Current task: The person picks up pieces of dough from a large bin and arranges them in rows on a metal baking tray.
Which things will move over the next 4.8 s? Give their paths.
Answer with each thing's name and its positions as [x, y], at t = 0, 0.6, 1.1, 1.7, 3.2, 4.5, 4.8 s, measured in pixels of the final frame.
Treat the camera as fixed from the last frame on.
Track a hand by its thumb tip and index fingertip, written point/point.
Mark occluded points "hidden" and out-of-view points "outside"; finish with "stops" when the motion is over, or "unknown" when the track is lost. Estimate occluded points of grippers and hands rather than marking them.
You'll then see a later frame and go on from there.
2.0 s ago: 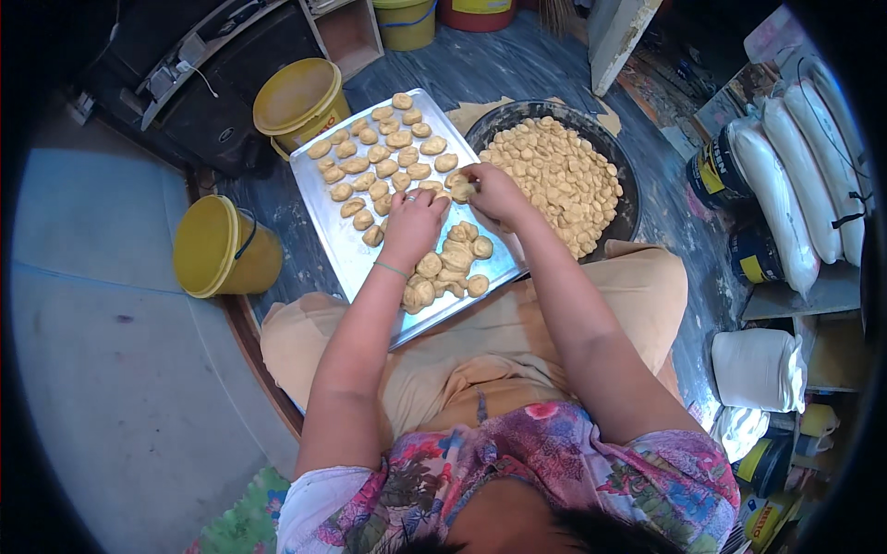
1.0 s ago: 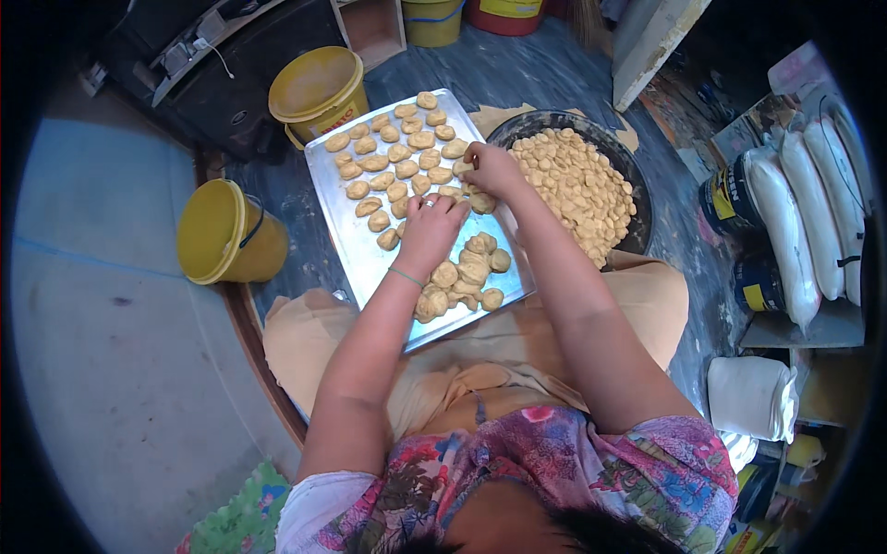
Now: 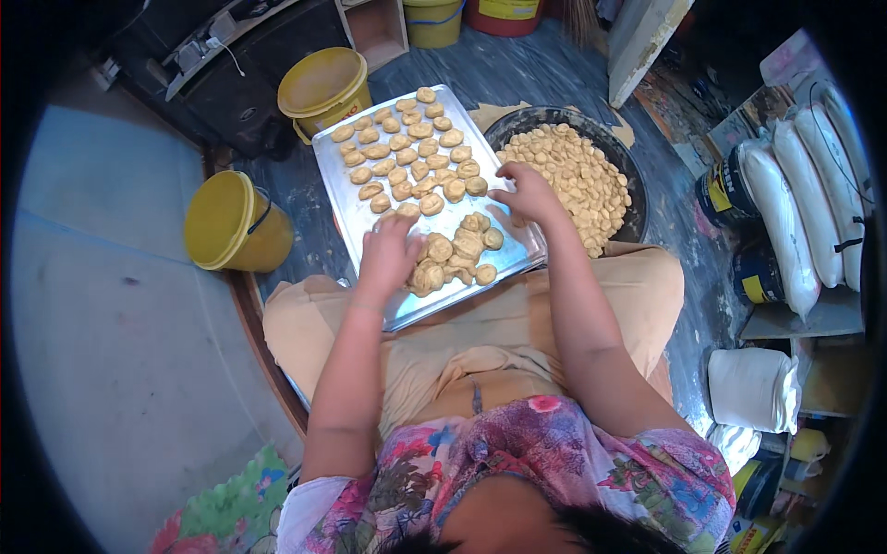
large clump of dough pieces: [452, 256] [452, 256] [452, 256] [452, 256] [431, 264] [458, 257] [458, 257]
left hand: [420, 237]/[414, 220] [411, 261]/[403, 248] [418, 261]/[411, 246] [416, 267]/[408, 255] [400, 254]/[396, 245] [416, 240]/[415, 224] [436, 228]/[435, 213]
right hand: [491, 192]/[498, 175] [466, 172]/[462, 151] [471, 146]/[465, 133] [457, 142]/[452, 130] [438, 243]/[426, 225] [454, 224]/[450, 201] [460, 224]/[461, 199]

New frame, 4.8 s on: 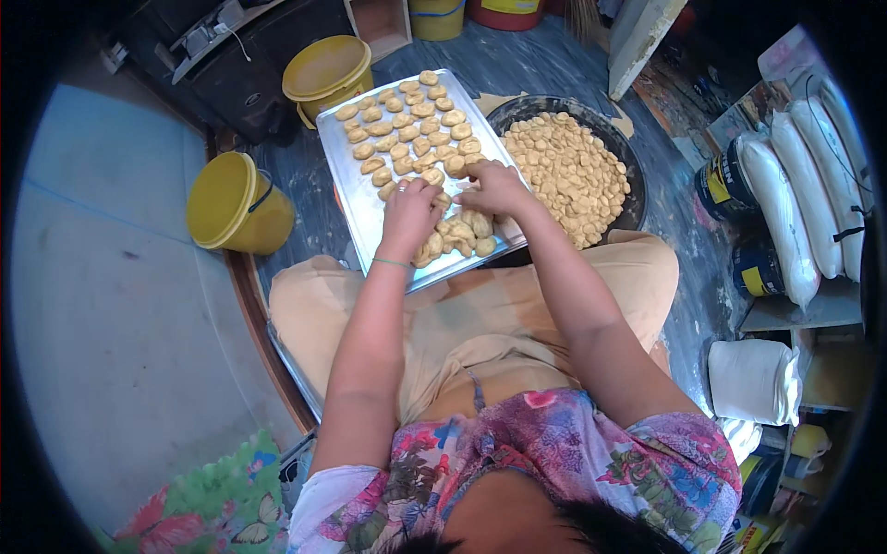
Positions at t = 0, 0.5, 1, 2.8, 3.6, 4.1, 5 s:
large clump of dough pieces: [457, 235] [457, 235] [457, 235] [426, 200] [419, 226] [440, 227] [559, 144]
left hand: [439, 202]/[438, 188] [438, 191]/[434, 185] [458, 197]/[462, 190] [399, 189]/[421, 176] [391, 213]/[402, 200] [413, 220]/[414, 204] [362, 209]/[378, 210]
right hand: [462, 200]/[464, 177] [487, 192]/[486, 181] [494, 182]/[491, 172] [430, 221]/[444, 191] [426, 224]/[422, 196] [455, 202]/[435, 199] [587, 132]/[565, 123]

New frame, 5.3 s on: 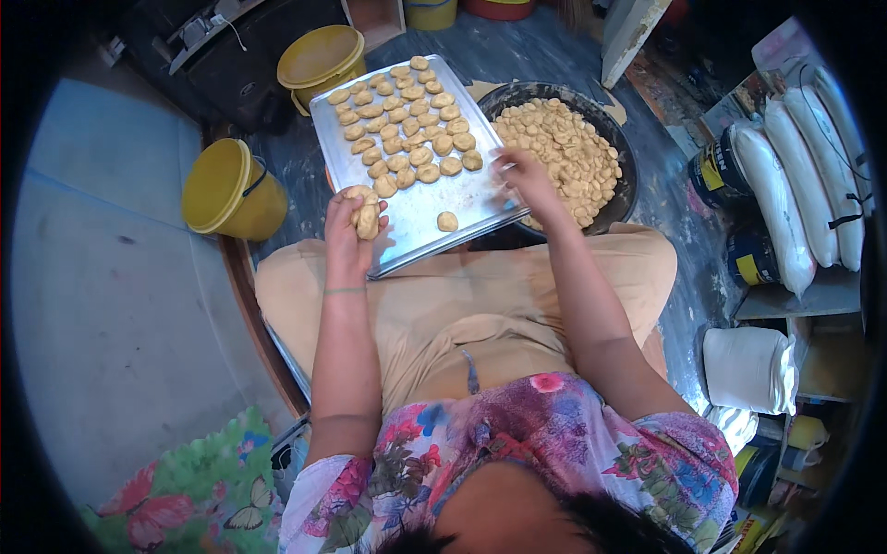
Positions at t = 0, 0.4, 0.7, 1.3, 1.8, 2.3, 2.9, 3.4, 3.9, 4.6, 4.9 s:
small clump of dough: [363, 212] [362, 213] [385, 230] [387, 231] [373, 236] [400, 225] [432, 216] [435, 208] hidden hidden hidden
round dough piece: [446, 222] [395, 206] stops
left hand: [355, 193]/[360, 186] [357, 191]/[360, 191] [381, 205]/[379, 202] [375, 211]/[372, 203] [371, 207]/[368, 199] [404, 211]/[399, 201] [432, 218]/[416, 181] [434, 208]/[430, 182] [456, 220]/[457, 203] [447, 231]/[449, 220] [454, 234]/[454, 219]
right hand: [494, 170]/[495, 154] [402, 209]/[399, 193] [397, 213]/[393, 194] [416, 206]/[416, 191] [403, 207]/[398, 193] [429, 220]/[418, 197] [439, 223]/[430, 198] [451, 211]/[446, 190] [494, 206]/[493, 201] [455, 261]/[455, 256] [453, 258]/[452, 253]

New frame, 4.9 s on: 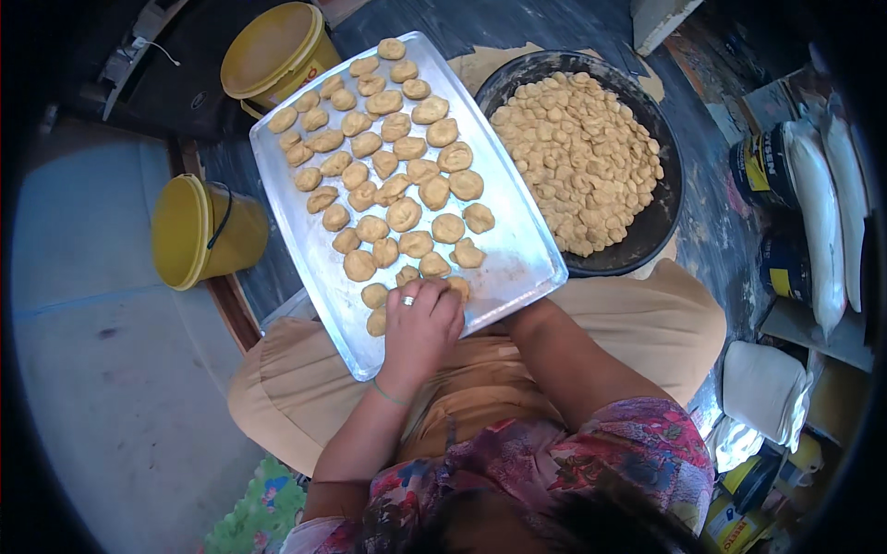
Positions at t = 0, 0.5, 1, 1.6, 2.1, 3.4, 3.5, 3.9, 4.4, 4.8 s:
oval dough piece: [283, 119] [283, 119] [283, 119] [283, 119] [283, 119] [283, 119] [283, 119] [283, 119] [282, 123] [264, 135]
left hand: [459, 308]/[457, 292] [468, 291]/[475, 261] [460, 276]/[462, 249] [452, 279]/[453, 259] [457, 293]/[457, 269] [364, 280]/[360, 257] [326, 273]/[322, 252] [307, 227]/[303, 214] [314, 226]/[309, 206] [314, 227]/[309, 210]
right hand: [461, 264]/[460, 256] [502, 290]/[489, 277] [519, 246]/[519, 228] [549, 229]/[548, 222] [599, 177]/[599, 175] [504, 236]/[496, 210] [467, 203]/[455, 176] [329, 115]/[303, 103] [311, 133]/[302, 117] [312, 101]/[302, 89]

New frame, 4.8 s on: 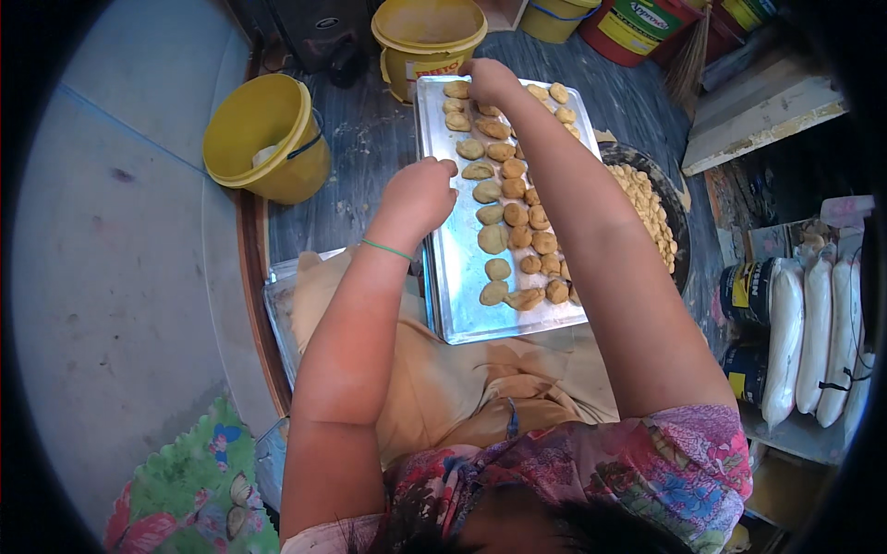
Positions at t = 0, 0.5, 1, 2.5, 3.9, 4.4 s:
left hand: [452, 191]/[449, 175] [442, 193]/[440, 176] [446, 194]/[443, 176] [462, 209]/[468, 197] [463, 305]/[468, 289] [478, 279]/[476, 260]
right hand: [467, 90]/[459, 74] [470, 120]/[461, 103] [482, 152]/[471, 136] [483, 241]/[475, 229] [524, 307]/[516, 289] [518, 274]/[513, 267]

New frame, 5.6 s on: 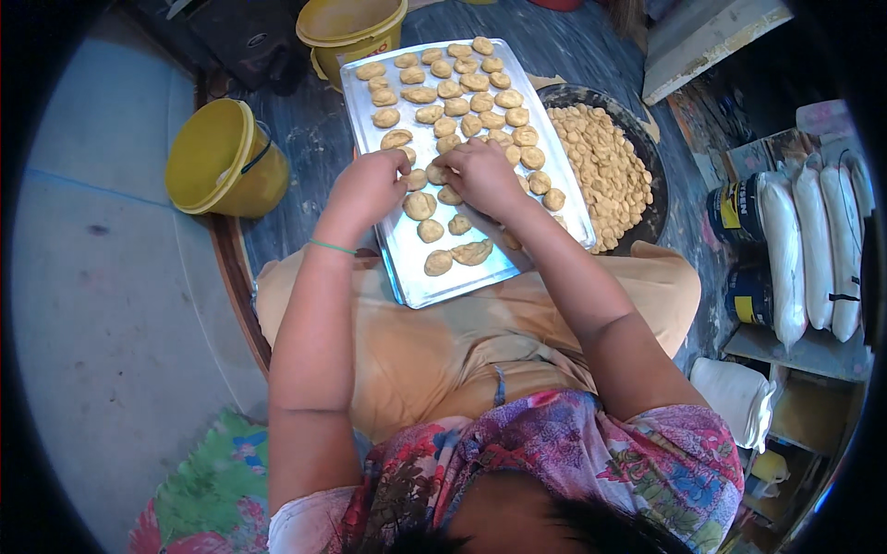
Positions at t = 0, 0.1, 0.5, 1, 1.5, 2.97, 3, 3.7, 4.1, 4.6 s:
left hand: [402, 184]/[400, 172] [399, 181]/[396, 168] [400, 173]/[396, 161] [393, 162]/[389, 148] [395, 158]/[389, 145] [391, 158]/[389, 146] [391, 159]/[389, 146] [396, 158]/[392, 146] stops
right hand: [448, 174]/[442, 163] [455, 165]/[448, 155] [443, 145]/[436, 135] [439, 121]/[433, 111] [427, 98]/[424, 87] [425, 62]/[417, 52] [431, 58]/[423, 47] [439, 59]/[426, 48] [447, 87]/[435, 65] [420, 63]/[418, 53]

